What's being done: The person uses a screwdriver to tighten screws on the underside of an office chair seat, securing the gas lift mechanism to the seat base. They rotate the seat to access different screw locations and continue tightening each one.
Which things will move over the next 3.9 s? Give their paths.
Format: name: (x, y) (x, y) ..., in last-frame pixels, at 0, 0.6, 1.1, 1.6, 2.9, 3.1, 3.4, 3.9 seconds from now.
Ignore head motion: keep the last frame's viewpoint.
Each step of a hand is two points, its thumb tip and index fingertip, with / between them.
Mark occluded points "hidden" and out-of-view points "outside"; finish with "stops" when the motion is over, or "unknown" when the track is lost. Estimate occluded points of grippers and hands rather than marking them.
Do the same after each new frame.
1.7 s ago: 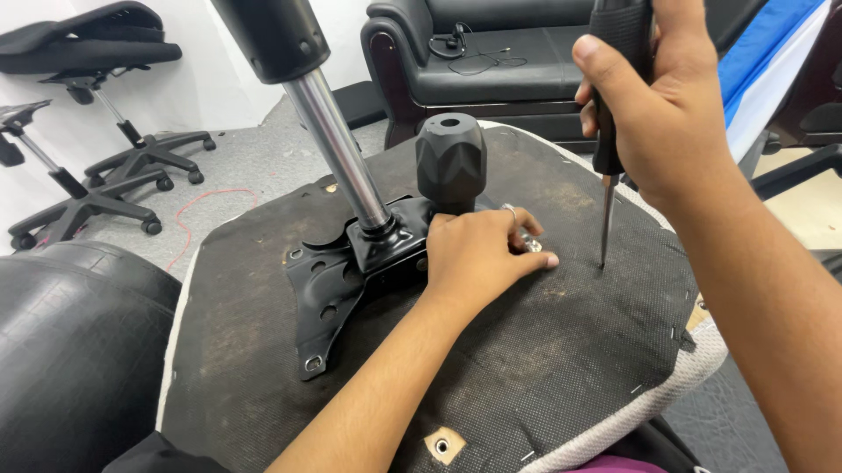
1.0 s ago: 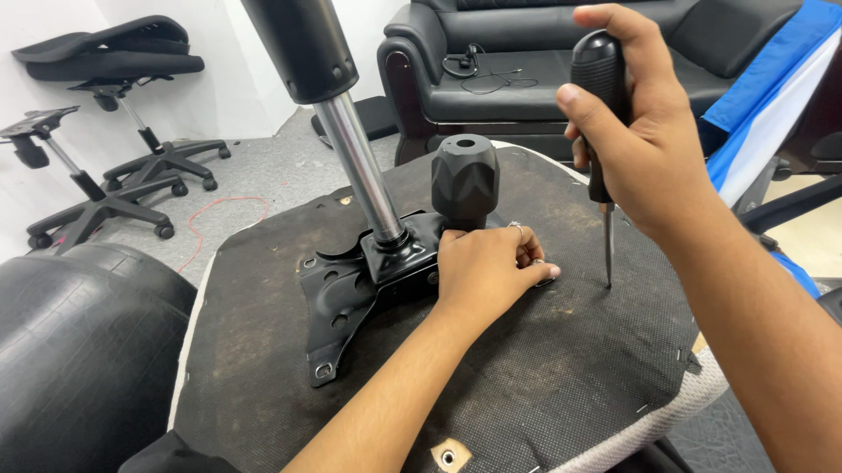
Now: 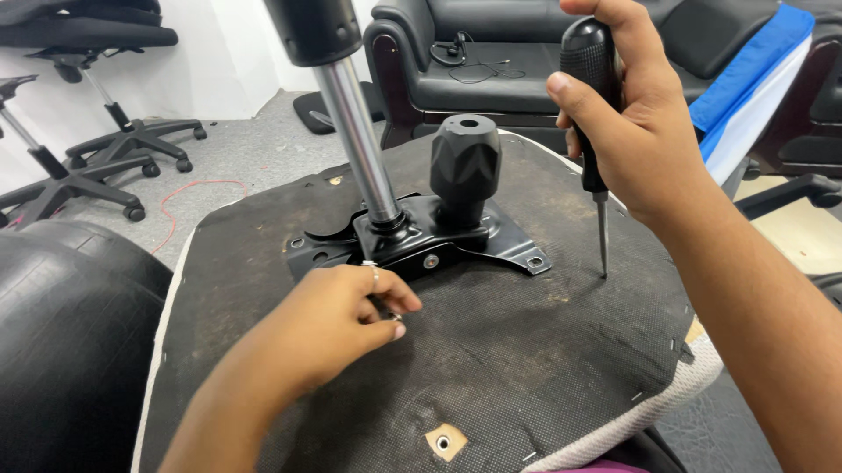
black-handled screwdriver: (595, 160) (538, 226) (527, 233) (587, 225) (576, 214) (594, 180) (594, 119) (570, 97)
gas lift mechanism with black mounting plate: (389, 229) (389, 229) (389, 229) (389, 229) (395, 201) (389, 197) (400, 223) (400, 223)
office chair seat: (441, 313) (441, 313) (441, 313) (441, 313) (455, 316) (453, 319) (451, 333) (451, 333)
small silver screw: (396, 318) (161, 410) hidden hidden hidden hidden hidden hidden
left hand: (404, 328)/(410, 309) (141, 419)/(149, 403) (168, 463)/(175, 456) (356, 171)/(350, 173) (407, 42)/(386, 69) (393, 46)/(370, 72) (370, 66)/(331, 78) (509, 127)/(514, 134)
right hand: (549, 86)/(567, 13) (456, 202)/(437, 142) (454, 219)/(440, 165) (507, 180)/(492, 133) (483, 147)/(496, 122) (526, 100)/(536, 78) (590, 26)/(591, 40) (578, 8)/(576, 46)

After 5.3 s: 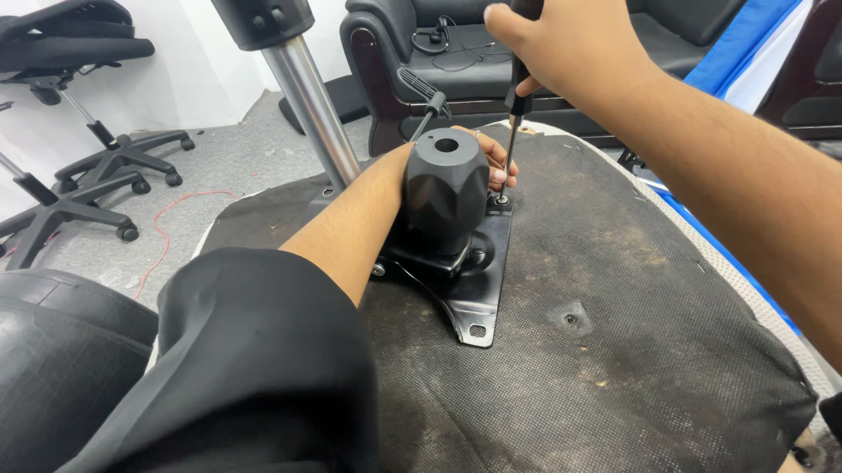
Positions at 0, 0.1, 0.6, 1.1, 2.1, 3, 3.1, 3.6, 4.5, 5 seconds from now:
black-handled screwdriver: (518, 92) (518, 87) (515, 87) (516, 76) (504, 93) (502, 84) (504, 84) (509, 86) (512, 84) (520, 82)
gas lift mechanism with black mounting plate: (392, 243) (392, 243) (392, 243) (392, 243) (392, 243) (392, 243) (392, 243) (361, 225) (360, 212) (360, 212)
left hand: (505, 179)/(513, 170) (505, 184)/(510, 172) (503, 191)/(512, 181) (505, 193)/(516, 189) (507, 179)/(519, 186) (490, 140)/(498, 157) (478, 107)/(485, 127) (490, 161)/(451, 132) (483, 191)/(469, 173) (540, 266)/(488, 223)
right hand: (493, 21)/(519, 29) (493, 27)/(524, 22) (488, 50)/outside (496, 37)/outside (492, 41)/outside (489, 35)/outside (488, 35)/outside (495, 32)/outside (507, 27)/outside (503, 28)/outside

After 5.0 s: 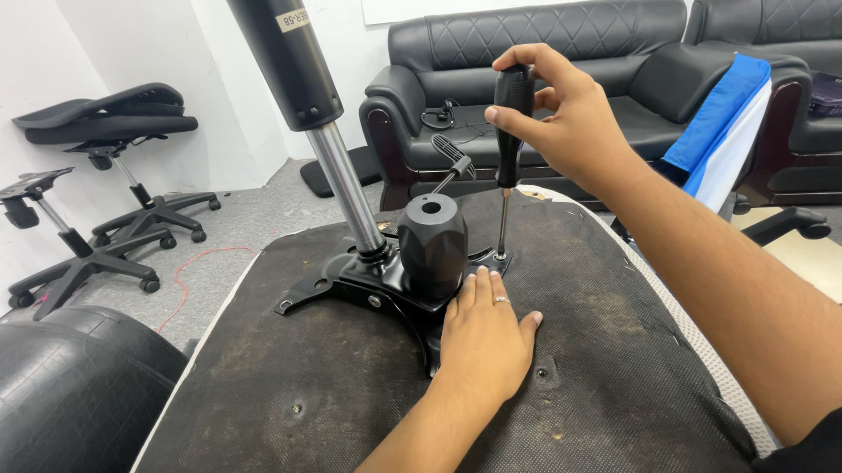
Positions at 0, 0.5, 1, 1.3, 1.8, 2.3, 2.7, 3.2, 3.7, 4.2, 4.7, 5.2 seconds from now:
black-handled screwdriver: (509, 158) (509, 158) (499, 162) (499, 158) (501, 151) (491, 155) (498, 156) stops
left hand: (535, 314)/(488, 273) (544, 307)/(492, 265) (544, 307)/(494, 264) (541, 288)/(490, 252) (532, 283)/(491, 258) (526, 283)/(493, 258) stops
right hand: (494, 117)/(500, 70) (492, 123)/(499, 70) (486, 120)/(483, 68) (480, 122)/(493, 58) (484, 113)/(498, 54) (478, 123)/(474, 61) (504, 118)/(483, 65) (489, 125)/(488, 78) (490, 125)/(492, 78) (492, 119)/(496, 70) (493, 112)/(504, 72) (487, 116)/(493, 67)

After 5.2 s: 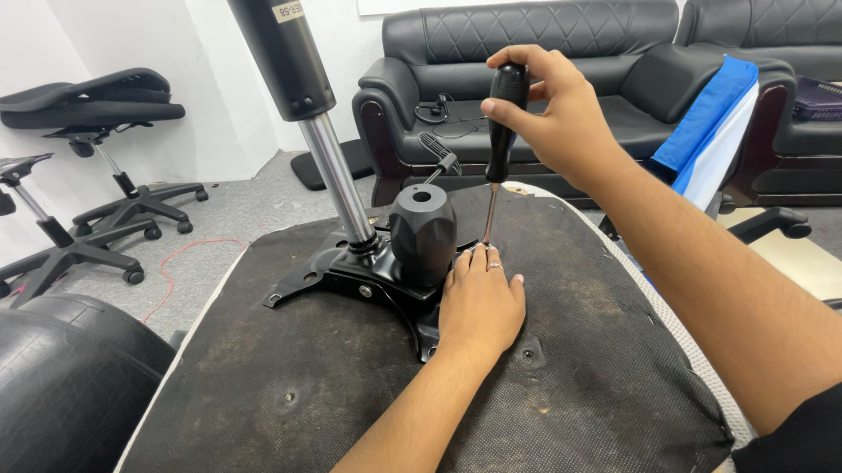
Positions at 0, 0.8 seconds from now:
right hand: (484, 111)/(491, 62) (477, 120)/(473, 69)

